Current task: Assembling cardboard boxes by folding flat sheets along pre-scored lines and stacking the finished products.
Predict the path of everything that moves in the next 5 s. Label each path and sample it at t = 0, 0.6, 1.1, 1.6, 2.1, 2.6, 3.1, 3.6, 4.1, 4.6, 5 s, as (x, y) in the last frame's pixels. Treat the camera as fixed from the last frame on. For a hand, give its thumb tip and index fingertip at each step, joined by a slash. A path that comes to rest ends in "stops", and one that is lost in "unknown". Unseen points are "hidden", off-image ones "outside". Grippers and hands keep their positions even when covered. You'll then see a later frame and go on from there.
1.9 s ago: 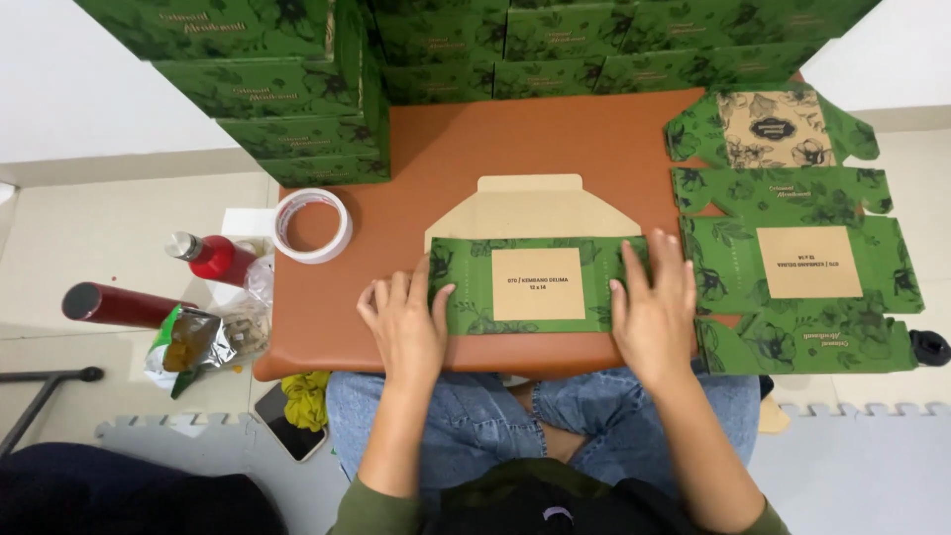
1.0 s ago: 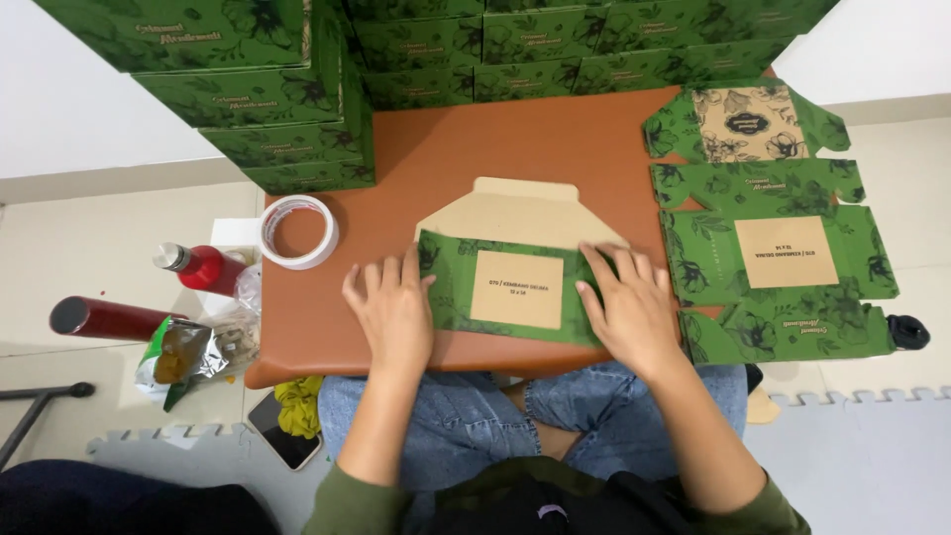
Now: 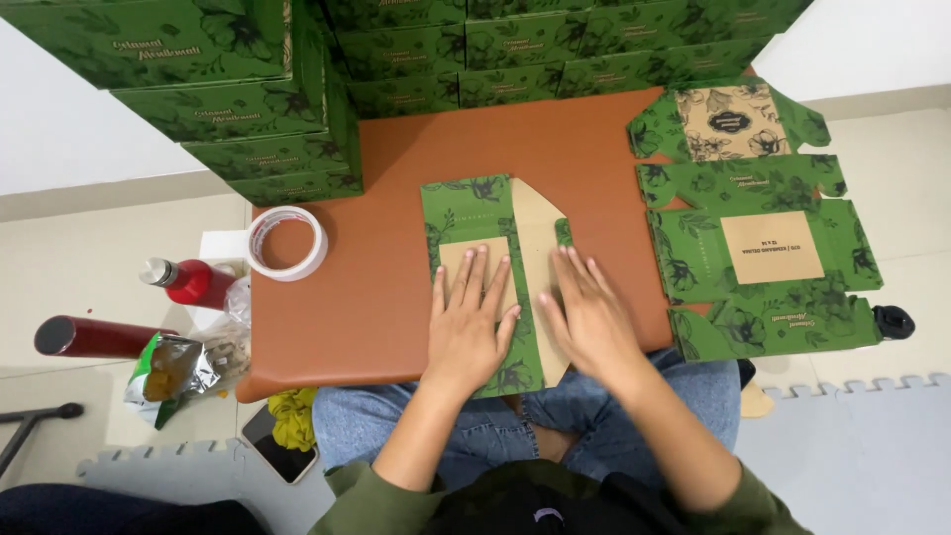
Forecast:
green and brown cardboard box blank: (498, 282) (497, 284) (499, 278) (529, 283) (461, 293) (481, 288) (472, 283) (483, 286) (478, 264) (504, 213) (515, 226)
left hand: (517, 307)/(508, 259) (516, 308)/(500, 256) (543, 342)/(545, 301) (481, 335)/(475, 293) (424, 343)/(403, 284) (436, 337)/(425, 296) (435, 330)/(424, 289) (437, 331)/(427, 292) (456, 341)/(429, 302) (513, 321)/(519, 280) (483, 298)/(494, 283)
right hand: (541, 296)/(557, 253) (558, 365)/(569, 314) (536, 255)/(546, 208) (630, 299)/(616, 278) (501, 310)/(502, 287) (473, 259)/(483, 214) (480, 338)/(491, 275) (459, 197)/(478, 153) (553, 307)/(551, 288) (591, 194)/(607, 124) (617, 279)/(593, 265)

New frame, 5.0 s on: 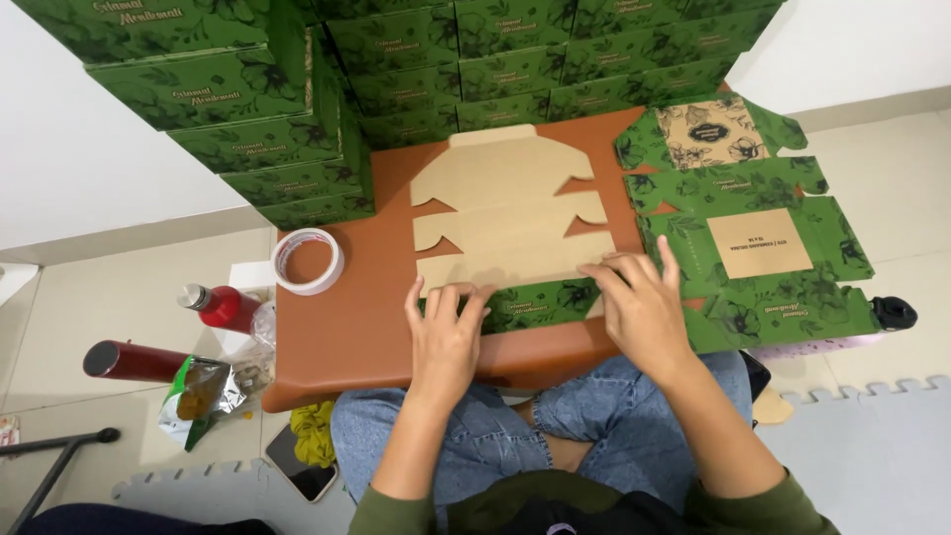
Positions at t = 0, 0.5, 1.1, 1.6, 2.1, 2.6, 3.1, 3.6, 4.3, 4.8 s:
green and brown cardboard box blank: (508, 238) (515, 248) (515, 250) (505, 256) (490, 257) (494, 261) (497, 259) (493, 258) stops
left hand: (482, 304)/(491, 288) (505, 384)/(511, 349) (511, 381)/(521, 341) (555, 350)/(526, 316) (555, 348)/(534, 300) (557, 353)/(538, 303) (554, 356)/(538, 304) (553, 355)/(537, 304) (548, 354)/(528, 301) (546, 351)/(526, 299)
right hand: (606, 282)/(583, 271) (606, 376)/(587, 365) (577, 369)/(563, 336) (571, 349)/(578, 306) (558, 287)/(536, 245) (540, 269)/(550, 233) (538, 238)/(533, 205) (523, 224)/(522, 201) (496, 197)/(515, 161) (506, 203)/(521, 170)

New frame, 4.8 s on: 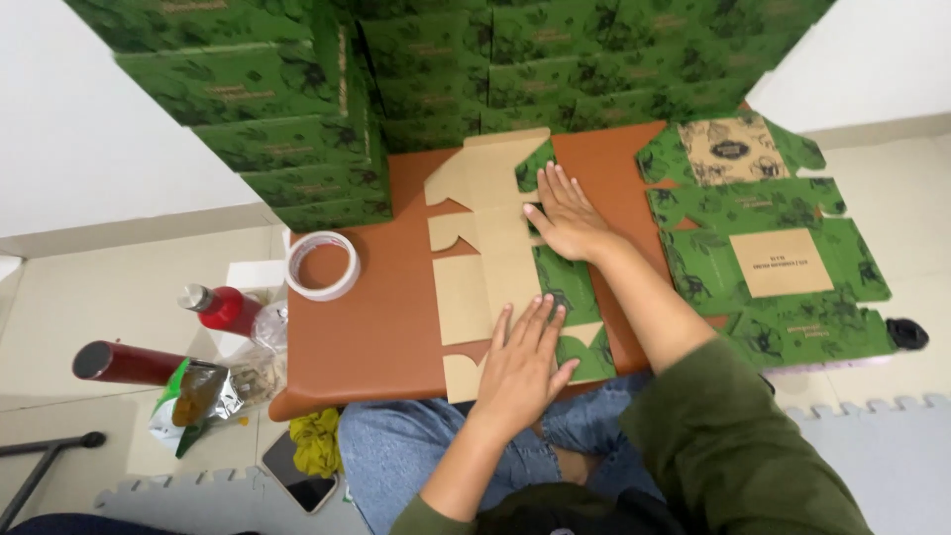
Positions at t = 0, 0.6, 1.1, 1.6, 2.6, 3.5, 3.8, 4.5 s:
green and brown cardboard box blank: (514, 262) (526, 260) (551, 253) (544, 254) stops
left hand: (574, 360)/(556, 306) (568, 425)/(549, 323) (592, 435)/(545, 360) (611, 416)/(561, 337) (616, 446)/(558, 370) (594, 400)/(540, 336) (564, 314)/(542, 266) (524, 383)/(512, 335)
right hand: (532, 207)/(545, 174) (587, 404)/(595, 339) (596, 403)/(610, 336) (591, 409)/(592, 347) (590, 408)/(588, 347) (591, 404)/(591, 344) (593, 404)/(589, 347) (558, 372)/(553, 324)

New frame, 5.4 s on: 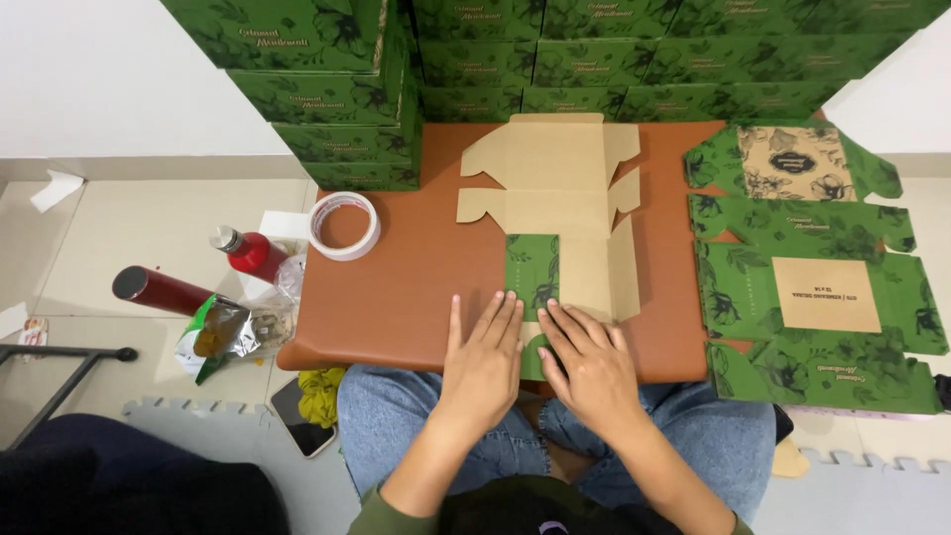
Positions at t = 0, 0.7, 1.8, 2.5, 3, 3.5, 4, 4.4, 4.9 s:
green and brown cardboard box blank: (559, 245) (559, 246) (563, 247) (567, 250) (573, 250) (576, 252) (569, 260) (534, 301) (530, 313)
left hand: (518, 341)/(519, 305) (530, 273)/(510, 213) (534, 246)/(521, 211) (534, 224)/(526, 199) (552, 200)/(535, 170) (556, 169)/(538, 133) (508, 230)/(470, 191) (464, 347)/(412, 309) (460, 337)/(418, 337)
right hand: (540, 347)/(538, 311) (539, 347)/(538, 315) (541, 348)/(539, 313) (554, 361)/(554, 322) (555, 362)/(555, 322) (559, 363)/(559, 321) (625, 364)/(618, 347) (645, 355)/(627, 352) (516, 398)/(497, 374)

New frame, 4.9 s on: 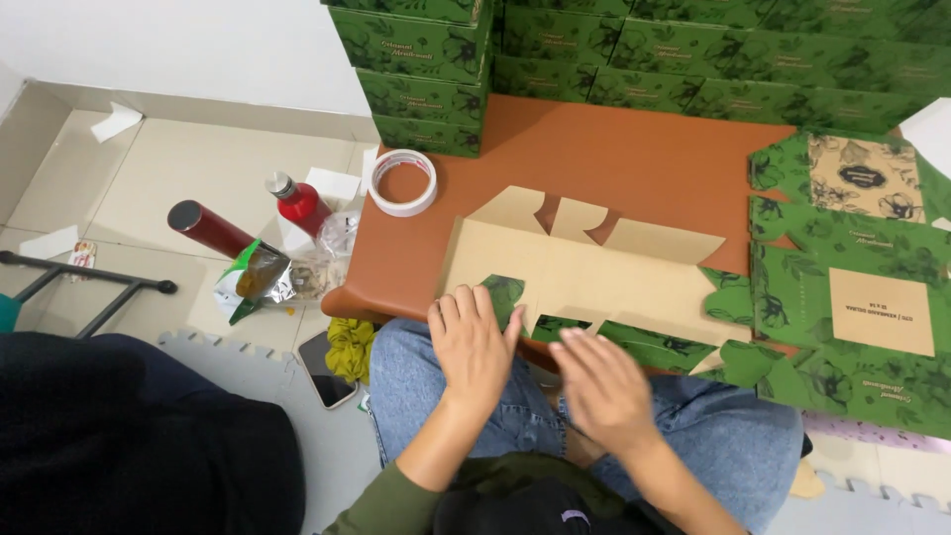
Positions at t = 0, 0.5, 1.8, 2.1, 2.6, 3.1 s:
left hand: (519, 305)/(478, 298) (532, 328)/(538, 282) (473, 256)/(461, 215) (474, 272)/(458, 231) (464, 290)/(455, 249) (479, 245)/(464, 202)
right hand: (569, 370)/(556, 344) (533, 357)/(533, 308) (585, 371)/(581, 325) (588, 371)/(582, 325) (588, 369)/(578, 328) (609, 393)/(604, 362)

